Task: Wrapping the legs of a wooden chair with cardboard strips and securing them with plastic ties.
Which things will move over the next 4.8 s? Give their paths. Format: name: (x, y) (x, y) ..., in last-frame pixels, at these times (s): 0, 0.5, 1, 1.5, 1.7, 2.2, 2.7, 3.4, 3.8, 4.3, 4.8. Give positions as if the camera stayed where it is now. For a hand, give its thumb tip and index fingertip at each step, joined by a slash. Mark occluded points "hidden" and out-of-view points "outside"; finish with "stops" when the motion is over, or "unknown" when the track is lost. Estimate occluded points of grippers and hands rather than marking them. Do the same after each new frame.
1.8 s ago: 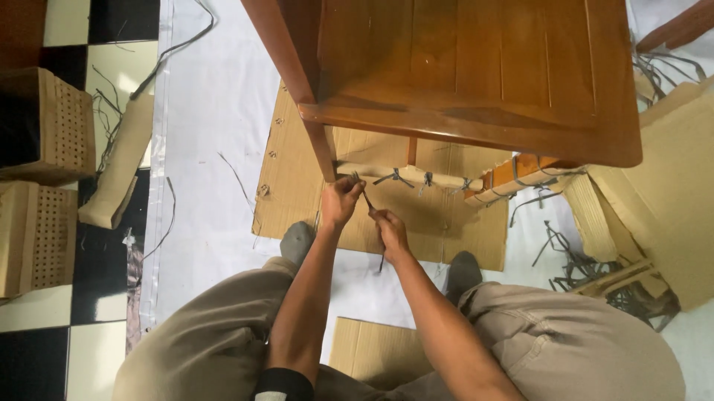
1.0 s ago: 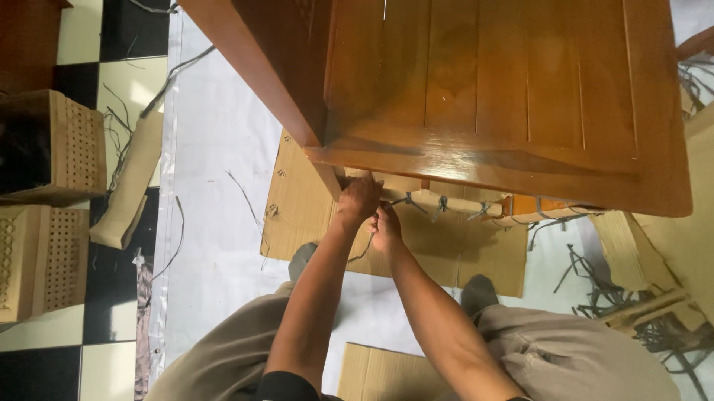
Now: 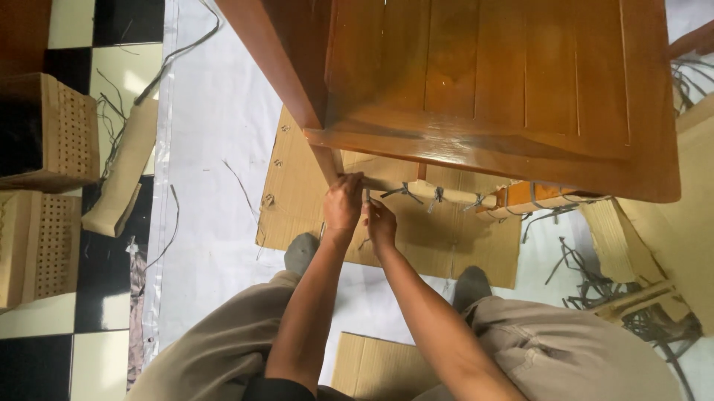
black plastic tie: (366, 204) (357, 203) (362, 195) (355, 164) (358, 170) (362, 194) (364, 193) (359, 184) (357, 189) (360, 183) (359, 180)
left hand: (360, 183)/(362, 177) (355, 188)/(357, 186) (357, 190)/(360, 187) (360, 190)/(362, 187) (356, 192)/(358, 191) (359, 188)/(359, 188) (361, 194)/(365, 188) (359, 189)/(357, 186) (358, 180)/(355, 181) (359, 187)/(358, 189) (357, 191)/(359, 187)
right hand: (365, 205)/(366, 203) (359, 212)/(358, 211) (365, 202)/(365, 198) (366, 155)/(359, 158) (372, 155)/(370, 152) (373, 201)/(367, 204) (366, 193)/(363, 188) (358, 192)/(360, 193) (355, 204)/(356, 202) (358, 199)/(355, 197) (357, 176)/(365, 182)

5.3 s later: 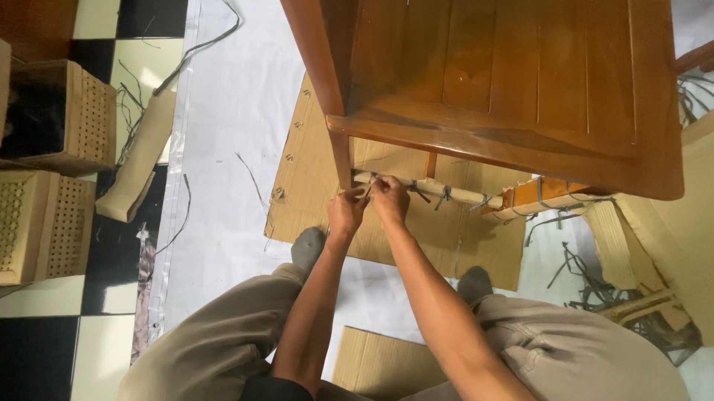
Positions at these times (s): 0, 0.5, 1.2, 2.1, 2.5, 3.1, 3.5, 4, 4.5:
left hand: (366, 200)/(363, 194) (359, 196)/(363, 200) (370, 178)/(368, 179) (370, 182)/(370, 181) (371, 179)/(371, 176) (367, 181)/(374, 164) (372, 176)/(372, 171) (372, 170)/(374, 169) (373, 173)/(368, 163)
right hand: (373, 180)/(376, 182) (372, 178)/(373, 176) (367, 181)/(367, 178) (380, 181)/(383, 181) (375, 180)/(374, 181) (372, 179)/(368, 178) (375, 178)/(373, 175) (378, 191)/(377, 193) (375, 201)/(378, 200)

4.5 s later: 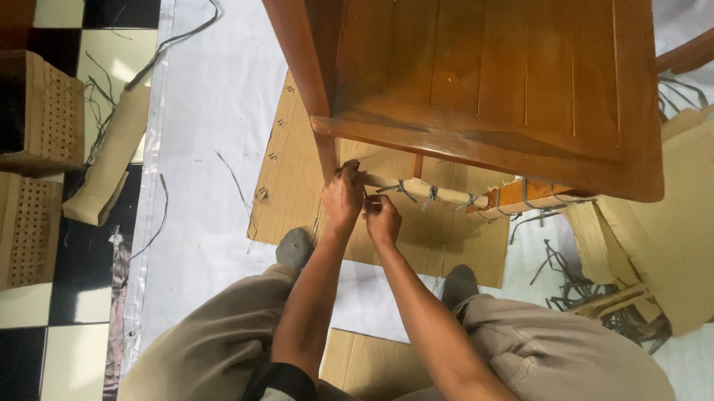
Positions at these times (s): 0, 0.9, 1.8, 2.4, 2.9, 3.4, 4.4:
large flat cardboard sheet: (384, 196) (384, 196) (384, 196) (384, 196) (435, 178) (427, 195) (423, 182)
black plastic tie: (364, 192) (447, 214) stops
left hand: (362, 174)/(357, 164) (322, 106)/(309, 88) (305, 79)/(308, 68) (349, 82)/(361, 87) (397, 131)/(403, 140) (436, 192)/(444, 194) (439, 241)/(436, 239)
right hand: (365, 202)/(367, 201) (482, 145)/(486, 139) (562, 152)/(545, 163) (614, 104)/(600, 123) (660, 96)/(634, 117) (698, 93)/(655, 113) (478, 223)/(488, 213)

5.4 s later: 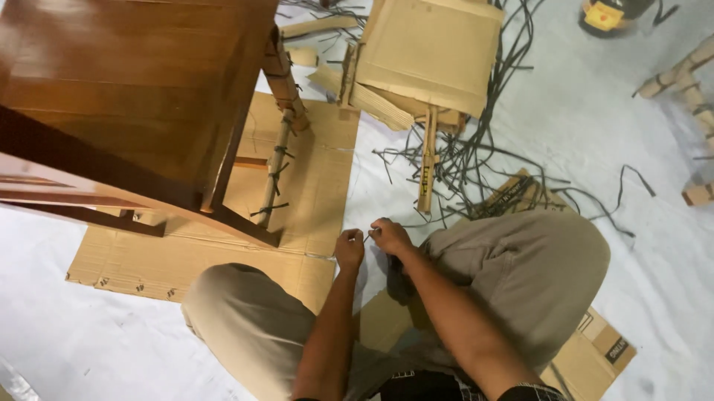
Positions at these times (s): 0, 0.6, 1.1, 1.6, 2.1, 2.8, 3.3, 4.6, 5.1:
wide corrugated cardboard strip: (363, 100) (363, 100) (363, 100) (363, 100) (372, 96) (333, 147) (294, 176) (205, 269) (221, 259)
left hand: (360, 232)/(358, 231) (361, 236)/(349, 225) (347, 246)/(348, 235) (343, 256)/(347, 232) (338, 251)/(348, 227) (343, 199)/(347, 177) (297, 186)/(294, 186) (234, 257)/(205, 247) (260, 247)/(220, 244)
right hand: (371, 232)/(371, 228) (366, 227)/(364, 225) (377, 229)/(375, 229) (402, 169)/(404, 156) (395, 156)/(396, 143) (351, 205)/(346, 197) (348, 155)/(349, 141) (235, 252)/(235, 229) (237, 260)/(246, 237)

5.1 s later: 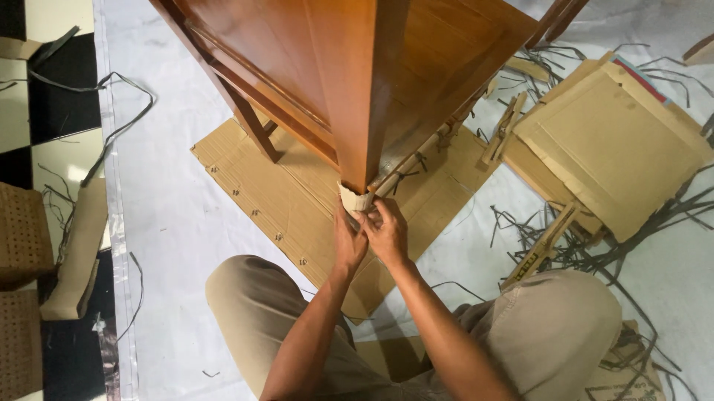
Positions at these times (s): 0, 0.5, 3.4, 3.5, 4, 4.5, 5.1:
wide corrugated cardboard strip: (356, 204) (364, 211) (374, 210) stops
narrow printed cardboard strip: (543, 245) (543, 245) (494, 226) stops
black plastic tie: hidden hidden hidden hidden hidden (548, 291) (476, 234)
left hand: (368, 218)/(340, 195) (375, 264)/(360, 264) outside outside (517, 340)/(512, 343) (470, 344)/(464, 343) (444, 257)/(442, 256)
right hand: (351, 215)/(369, 202) (359, 214)/(378, 201) (462, 276)/(465, 271) (473, 281)/(475, 279) (534, 298)/(545, 297) (537, 306)/(542, 299) (460, 246)/(458, 241)

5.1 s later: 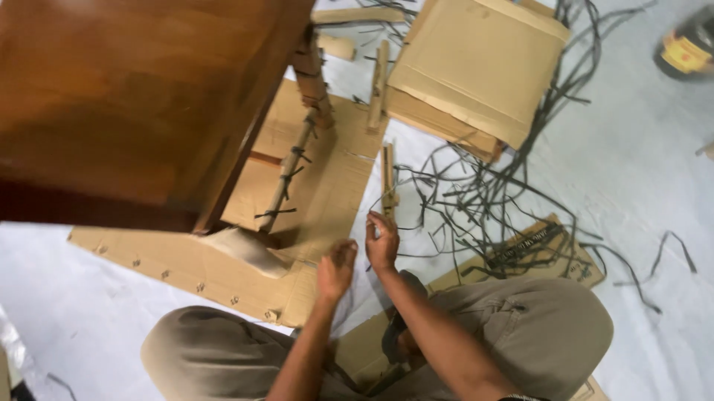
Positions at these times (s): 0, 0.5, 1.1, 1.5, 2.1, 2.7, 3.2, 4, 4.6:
wide corrugated cardboard strip: (248, 251) (248, 251) (234, 230) (233, 230) (238, 228) (246, 225) (238, 230) (237, 221) (232, 231)
black plastic tie: (379, 204) (299, 218) (310, 220) (283, 206) (268, 220) (270, 220) (266, 227) (259, 217) hidden
left hand: (354, 247)/(353, 244) (305, 232)/(306, 233) (259, 253)/(241, 246) (251, 234)/(201, 222) (262, 224)/(214, 211) (268, 234)/(247, 208) (263, 235)/(198, 218) (257, 223)/(223, 199) (261, 241)/(213, 210)
right hand: (370, 223)/(366, 218) (315, 245)/(316, 236) (322, 223)/(329, 210) (293, 235)/(296, 207) (271, 200)/(274, 198) (262, 233)/(258, 220) (247, 239)/(264, 224) (237, 245)/(235, 217) (217, 258)/(235, 251)

